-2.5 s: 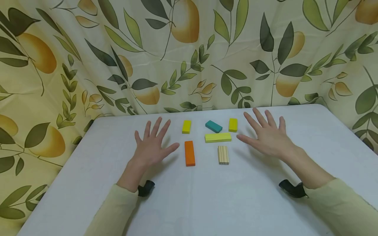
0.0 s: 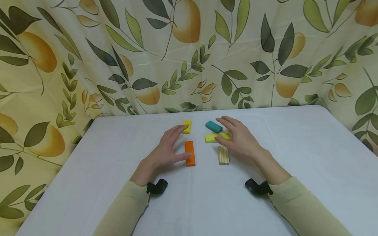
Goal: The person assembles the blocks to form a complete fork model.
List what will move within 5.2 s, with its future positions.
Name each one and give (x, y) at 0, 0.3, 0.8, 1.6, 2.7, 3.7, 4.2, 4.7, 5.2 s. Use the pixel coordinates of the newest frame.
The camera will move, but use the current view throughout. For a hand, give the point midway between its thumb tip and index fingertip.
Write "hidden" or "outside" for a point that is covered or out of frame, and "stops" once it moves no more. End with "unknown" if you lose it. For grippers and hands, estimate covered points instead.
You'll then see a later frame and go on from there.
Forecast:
long orange block: (190, 153) (190, 153) (190, 153) (189, 153) (190, 153) (196, 152) (198, 151) (201, 151) (206, 152)
long pale yellow block: (218, 138) (218, 138) (218, 138) (218, 137) (218, 138) (215, 134) (214, 133) stops
left hand: (196, 140) (197, 142) (198, 146) (199, 154) (199, 155) (205, 153) (207, 152) (211, 153) (215, 153)
right hand: (223, 128) (223, 130) (225, 132) (228, 137) (229, 137) (227, 135) (226, 134) stops

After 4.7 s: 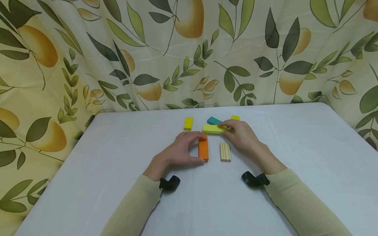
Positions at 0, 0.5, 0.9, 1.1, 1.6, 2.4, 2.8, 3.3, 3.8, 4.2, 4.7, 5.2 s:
long orange block: (203, 148) (208, 149) stops
left hand: (212, 150) (217, 150) (218, 152) stops

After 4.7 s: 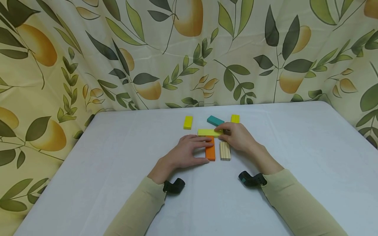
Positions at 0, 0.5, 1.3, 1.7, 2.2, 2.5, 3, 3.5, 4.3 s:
left hand: (218, 153) (218, 153) (218, 153) (218, 153) (218, 153) (218, 153) (214, 147) (208, 140) (214, 138)
right hand: (224, 134) (226, 134) (226, 134) (226, 134) (226, 134) (226, 134) (227, 131) (230, 130) (232, 137)

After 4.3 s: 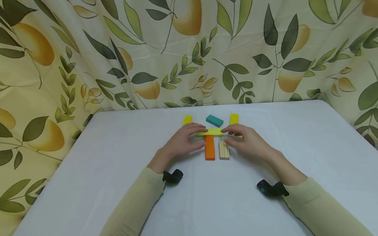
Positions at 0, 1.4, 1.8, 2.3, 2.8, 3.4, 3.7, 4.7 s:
striped natural wood block: (224, 150) (224, 150) (224, 149) (223, 149) (220, 152) (217, 157) (215, 160) (212, 168)
left hand: (213, 138) (218, 144) stops
right hand: (231, 137) (229, 152) (229, 151) (227, 151) (224, 155) (221, 161) (220, 163) (217, 170)

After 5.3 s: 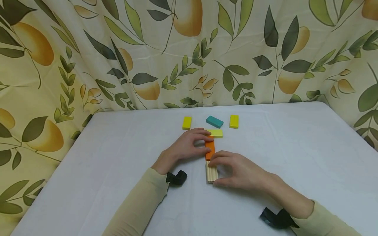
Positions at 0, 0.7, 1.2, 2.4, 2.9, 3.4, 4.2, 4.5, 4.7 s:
right hand: (217, 175) (218, 176) (219, 176) (218, 173) (218, 173) (218, 173) (219, 167) (221, 162) (225, 154)

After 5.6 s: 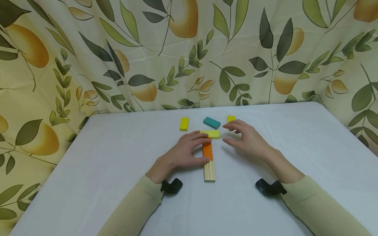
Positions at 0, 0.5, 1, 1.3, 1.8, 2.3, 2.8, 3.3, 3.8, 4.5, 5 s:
short yellow block: (231, 121) (231, 121) (231, 121) (231, 121) (231, 122) (231, 122) (231, 122) (229, 123) (225, 123) (220, 123) (220, 123)
right hand: (230, 133) (233, 126) (235, 122) (236, 121) (235, 122) (236, 123) (236, 123) (234, 123) (230, 124) (226, 124) (225, 125)

